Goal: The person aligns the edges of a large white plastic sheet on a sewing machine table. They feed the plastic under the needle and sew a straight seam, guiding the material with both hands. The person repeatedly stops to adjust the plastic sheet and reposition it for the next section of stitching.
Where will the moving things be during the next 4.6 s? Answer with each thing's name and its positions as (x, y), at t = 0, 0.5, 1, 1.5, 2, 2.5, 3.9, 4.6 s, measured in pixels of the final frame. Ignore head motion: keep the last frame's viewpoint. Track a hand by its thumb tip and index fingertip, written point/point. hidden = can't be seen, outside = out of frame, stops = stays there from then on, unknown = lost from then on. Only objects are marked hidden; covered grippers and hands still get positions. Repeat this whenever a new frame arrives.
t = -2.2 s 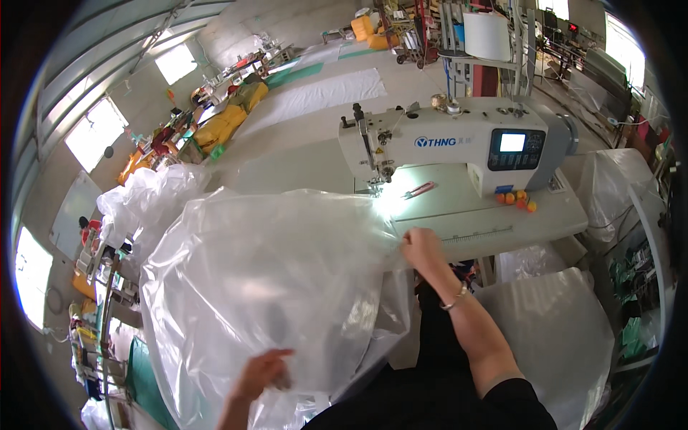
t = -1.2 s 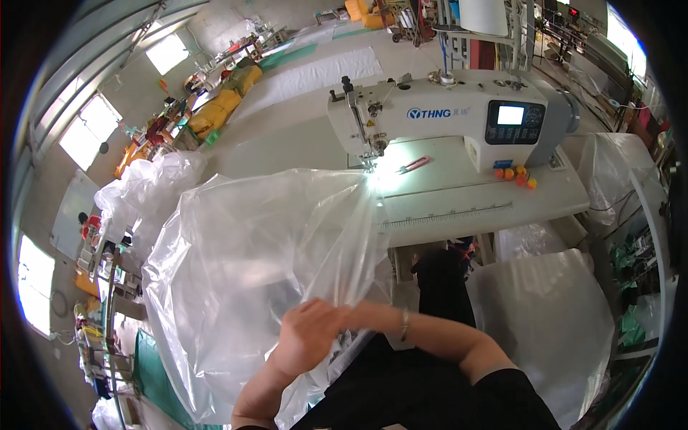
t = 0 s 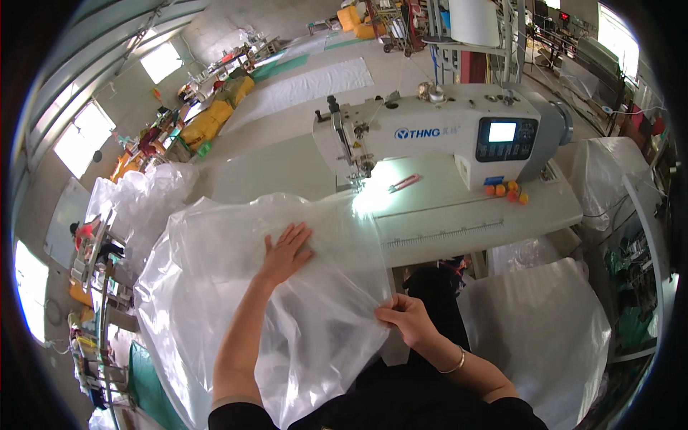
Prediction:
large translucent white plastic sheet: (263, 301) (271, 284) (273, 288) (271, 287) stops
left hand: (310, 256)/(307, 233) (366, 219)/(363, 208) (366, 211)/(365, 202) (367, 211)/(363, 196) (368, 210)/(367, 200) (368, 209)/(368, 200) (368, 208)/(368, 203) (360, 211)/(365, 204)
right hand: (378, 311)/(382, 311) (406, 318)/(407, 318) (377, 200)/(386, 205) (378, 196)/(387, 196) (375, 190)/(387, 192) (384, 198)/(386, 196) (384, 195)/(393, 196) (374, 209)/(375, 206)

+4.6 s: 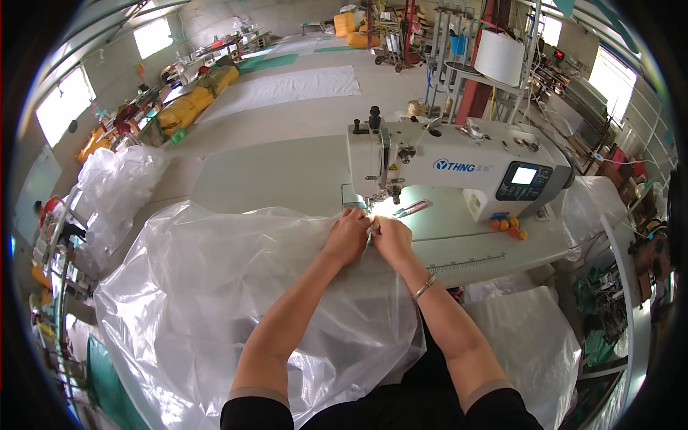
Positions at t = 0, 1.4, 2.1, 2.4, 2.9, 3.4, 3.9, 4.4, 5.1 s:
large translucent white plastic sheet: (253, 306) (254, 298) (256, 330) (261, 346) (259, 345) (268, 358) (255, 345) (259, 356) (240, 328)
left hand: (362, 231)/(368, 224) (358, 238)/(356, 224) (316, 395)/(312, 381) (356, 374)/(352, 357) (347, 372)/(342, 346) (372, 390)/(378, 377) (353, 379)/(357, 370) (373, 384)/(376, 377) (375, 390)/(370, 389)
right hand: (376, 230)/(376, 227) (367, 245)/(369, 239) (391, 321)/(397, 304) (356, 359)/(349, 341) (339, 402)/(326, 379) (377, 391)/(370, 388) (375, 360)/(382, 358) (377, 409)/(387, 404) (338, 350)/(339, 344)

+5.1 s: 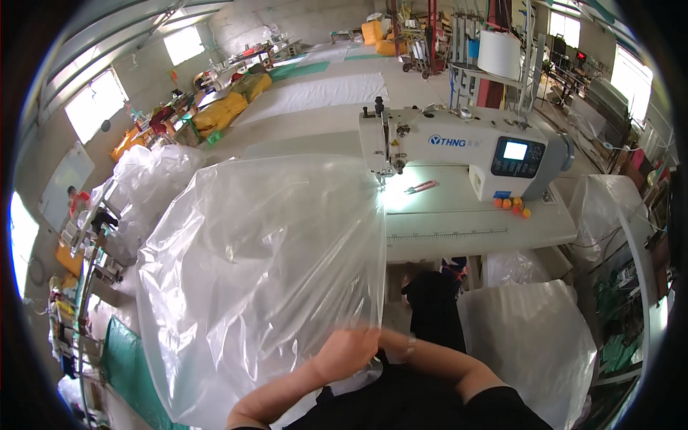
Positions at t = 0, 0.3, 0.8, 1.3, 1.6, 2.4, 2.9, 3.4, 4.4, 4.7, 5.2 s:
large translucent white plastic sheet: (263, 279) (269, 277) (270, 256) (277, 239) (278, 238) (266, 256) (265, 259) (274, 263) (288, 267) (282, 275) (273, 268)
left hand: (376, 343)/(372, 342) (385, 345)/(382, 343) (372, 334)/(370, 319) (317, 313)/(311, 307) (300, 280)/(294, 270) (292, 326)/(269, 325) (195, 334)/(174, 321) (230, 344)/(227, 336) (364, 343)/(371, 334) (374, 342)/(378, 332) (362, 319)/(362, 320)
right hand: (350, 314)/(352, 311) (390, 228)/(396, 228) (387, 269)/(391, 248) (387, 227)/(389, 226) (384, 208)/(387, 205) (365, 271)/(365, 258) (328, 289)/(306, 275) (355, 394)/(356, 389) (407, 322)/(411, 320) (390, 336)/(387, 326) (381, 284)/(375, 280)

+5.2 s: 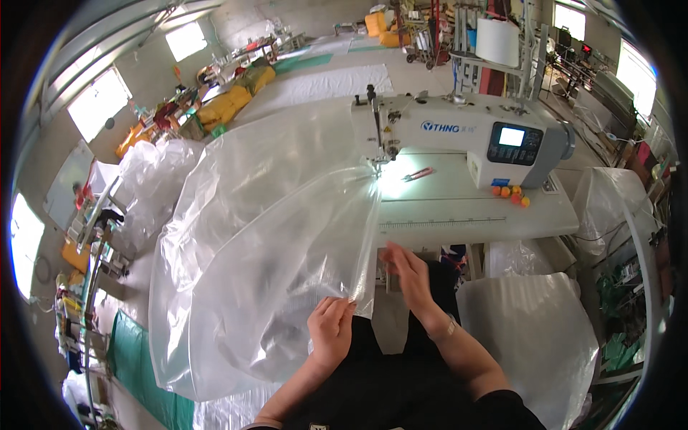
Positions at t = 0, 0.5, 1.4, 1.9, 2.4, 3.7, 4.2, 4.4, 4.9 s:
large translucent white plastic sheet: (269, 253) (273, 244) (274, 219) (274, 218) (269, 214) (268, 207) stops
left hand: (354, 304)/(354, 305) (371, 327)/(378, 317) (374, 260)/(374, 256) (382, 242)/(386, 232) (375, 210)/(378, 199) (376, 181)/(375, 170) stops
right hand: (376, 270)/(370, 267) (384, 235)/(391, 240) (386, 204)/(388, 202) (388, 250)/(391, 238) (380, 220)/(385, 221) (390, 202)/(385, 195) stops

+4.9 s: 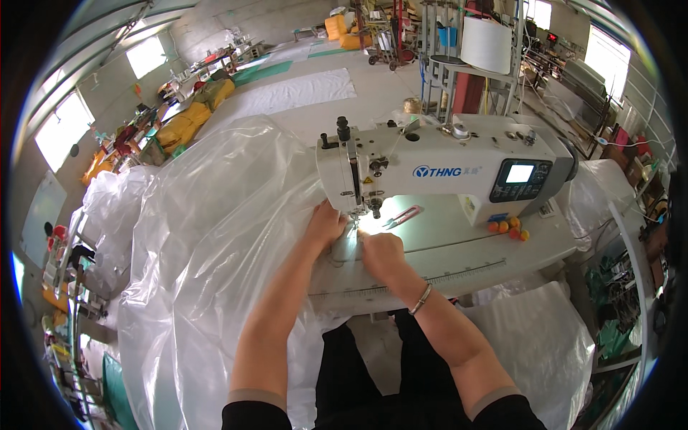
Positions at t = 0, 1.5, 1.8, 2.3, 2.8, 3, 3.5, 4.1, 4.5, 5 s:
large translucent white plastic sheet: (226, 266) (241, 330) (229, 343) (201, 351) (176, 341) (177, 339) (231, 345) (242, 350) (249, 356) (253, 340)
left hand: (345, 217)/(344, 205) (309, 419)/(304, 408) (144, 329)/(144, 316) (273, 374)/(269, 363) (133, 331)/(126, 317) (144, 343)/(141, 333) (215, 407)/(209, 399) (290, 353)/(289, 340) (319, 389)/(315, 379) (274, 365)/(263, 355)
right hand: (368, 246)/(362, 234) (345, 347)/(341, 313) (306, 356)/(300, 355) (246, 387)/(229, 337) (240, 330)/(250, 334) (230, 356)/(237, 361) (369, 379)/(369, 382) (364, 338)/(355, 336) (340, 354)/(321, 347) (366, 369)/(372, 372)

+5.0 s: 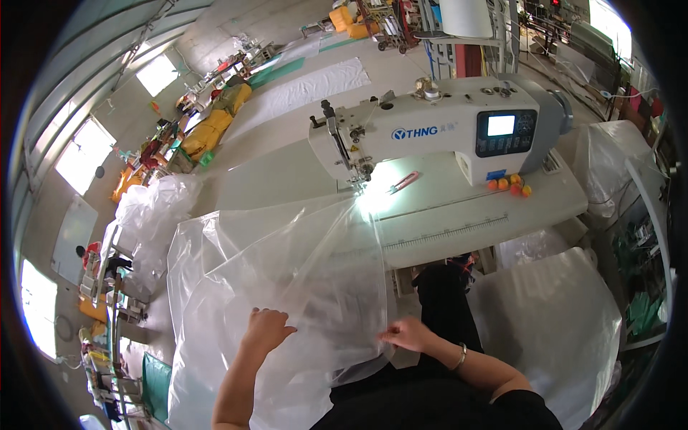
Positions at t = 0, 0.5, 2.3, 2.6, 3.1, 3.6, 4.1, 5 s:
large translucent white plastic sheet: (274, 306) (281, 295) stops
left hand: (293, 330)/(285, 321) (369, 227)/(366, 206) (364, 206)/(368, 196) (364, 206)/(367, 196) (365, 208)/(368, 202) stops
right hand: (379, 332)/(386, 337) (389, 291)/(395, 300) (378, 191)/(385, 189) (380, 193)/(389, 191) (378, 192)/(385, 194) (380, 197)/(381, 198) (377, 197)/(382, 197) (375, 201)/(380, 202)

